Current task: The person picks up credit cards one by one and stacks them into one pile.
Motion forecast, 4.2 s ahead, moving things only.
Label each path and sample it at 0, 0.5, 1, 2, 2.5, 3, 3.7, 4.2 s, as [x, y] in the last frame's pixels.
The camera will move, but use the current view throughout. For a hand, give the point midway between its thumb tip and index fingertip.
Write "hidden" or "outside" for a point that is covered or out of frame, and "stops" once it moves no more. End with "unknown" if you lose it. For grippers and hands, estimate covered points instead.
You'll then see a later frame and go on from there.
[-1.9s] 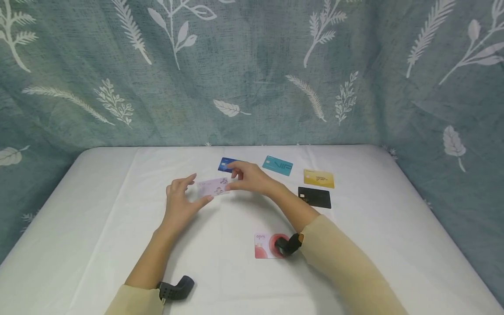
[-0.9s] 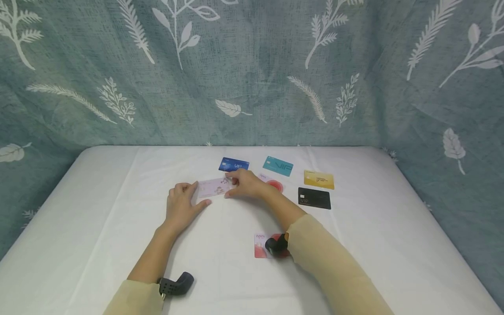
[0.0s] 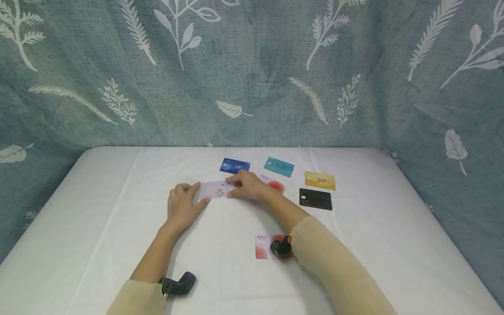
pale lilac floral card: [215, 189] [215, 192] [217, 192] [218, 192] [221, 195] [224, 197] [230, 201] [235, 203]
left hand: [211, 189] [212, 190] [213, 191] [215, 192] [217, 195] [221, 197] [226, 201] [230, 205]
right hand: [233, 187] [234, 191] [236, 190] [237, 189] [239, 192] [243, 195] [250, 199] [255, 203]

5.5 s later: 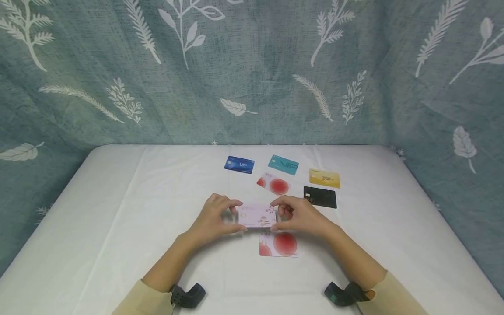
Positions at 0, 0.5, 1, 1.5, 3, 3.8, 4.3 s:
pale lilac floral card: [257, 215] [263, 221] [268, 227] [270, 231] [279, 244] stops
left hand: [250, 215] [256, 221] [259, 226] [261, 230] [270, 241] stops
right hand: [276, 215] [282, 221] [286, 227] [290, 231] [299, 243] stops

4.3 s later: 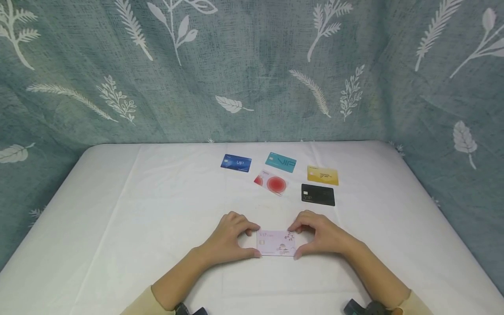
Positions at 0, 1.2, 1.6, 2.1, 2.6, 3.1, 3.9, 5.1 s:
left hand: [265, 238] [264, 222] [263, 215] [263, 203] [263, 192] [264, 184] [267, 178] [264, 184]
right hand: [296, 240] [294, 219] [294, 211] [295, 201] [293, 192] [291, 187] [288, 186] [286, 190]

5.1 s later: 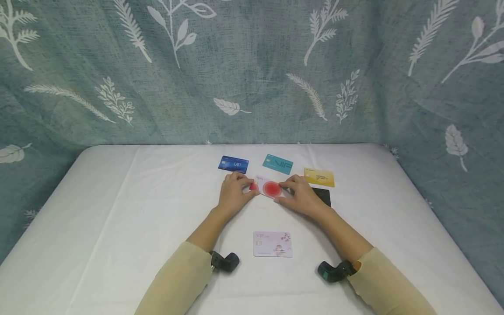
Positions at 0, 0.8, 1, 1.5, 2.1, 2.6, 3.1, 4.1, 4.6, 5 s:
pink card with red circle: [266, 187] [264, 193] [264, 195] [263, 197] [264, 200] [263, 199] [263, 198] [264, 200] [264, 204] [265, 208]
left hand: [261, 185] [262, 188] [260, 190] [256, 194] [256, 196] [255, 197] [256, 197] [257, 200] [257, 204] [259, 208]
right hand: [283, 191] [281, 195] [280, 196] [280, 198] [281, 200] [280, 199] [280, 198] [278, 200] [279, 204] [280, 208]

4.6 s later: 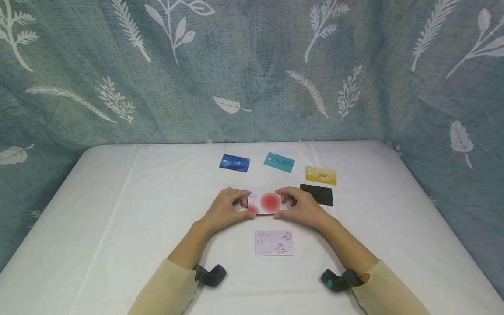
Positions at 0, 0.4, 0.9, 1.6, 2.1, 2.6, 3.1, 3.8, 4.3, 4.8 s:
pink card with red circle: [265, 203] [266, 207] [268, 213] [271, 221] [272, 228] [273, 233] [274, 239] stops
left hand: [258, 203] [260, 206] [261, 213] [263, 220] [264, 227] [263, 232] [264, 238] stops
right hand: [280, 203] [281, 207] [284, 214] [287, 221] [289, 228] [290, 234] [292, 241] unknown

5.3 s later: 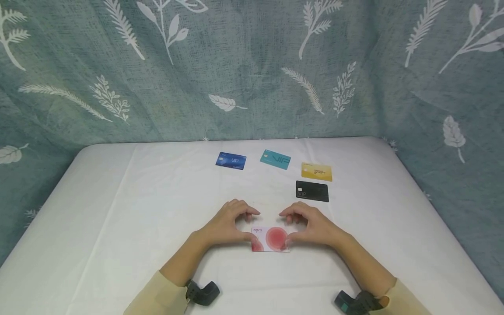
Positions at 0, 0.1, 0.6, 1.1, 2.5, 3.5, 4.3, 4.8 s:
left hand: [264, 226] [264, 224] [264, 212] [267, 206] [289, 201] [304, 193] [306, 188] [306, 186]
right hand: [287, 226] [287, 225] [293, 211] [299, 204] [319, 191] [328, 187] [327, 189] [327, 191]

